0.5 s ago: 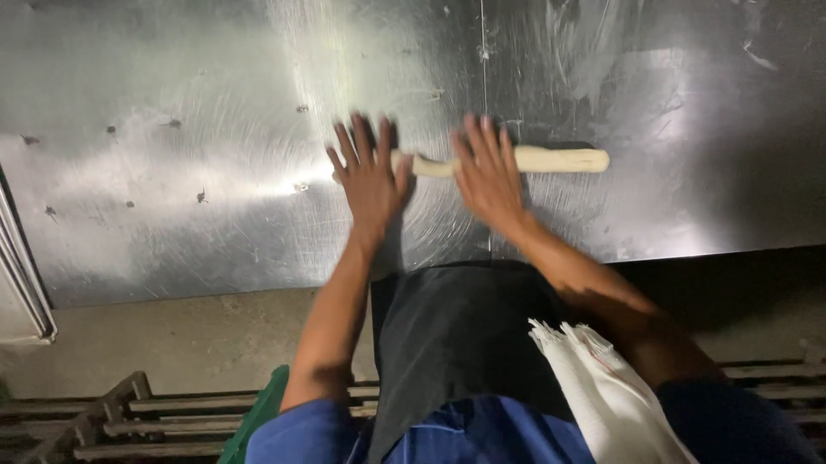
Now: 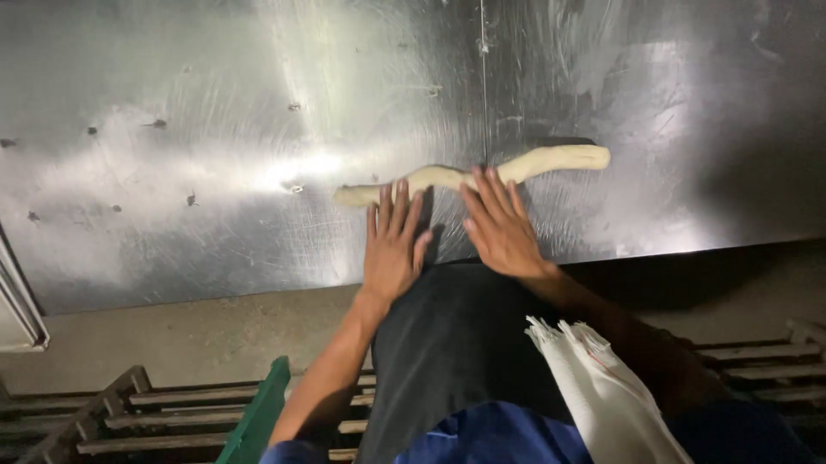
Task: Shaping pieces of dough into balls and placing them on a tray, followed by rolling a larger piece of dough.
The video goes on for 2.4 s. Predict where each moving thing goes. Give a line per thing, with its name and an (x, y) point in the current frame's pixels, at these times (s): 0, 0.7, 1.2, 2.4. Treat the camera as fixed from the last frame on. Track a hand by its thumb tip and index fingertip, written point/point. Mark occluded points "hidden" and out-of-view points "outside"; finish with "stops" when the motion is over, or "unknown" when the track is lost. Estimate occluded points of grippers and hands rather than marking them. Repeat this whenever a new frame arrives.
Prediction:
long rope of dough: (470, 180) (452, 169) (459, 156) (464, 206)
left hand: (429, 227)/(418, 186) (421, 206)/(405, 166) (399, 115)/(369, 74) (535, 263)/(527, 211)
right hand: (468, 216)/(466, 178) (462, 199)/(464, 160) (539, 68)/(548, 31) (563, 248)/(577, 215)

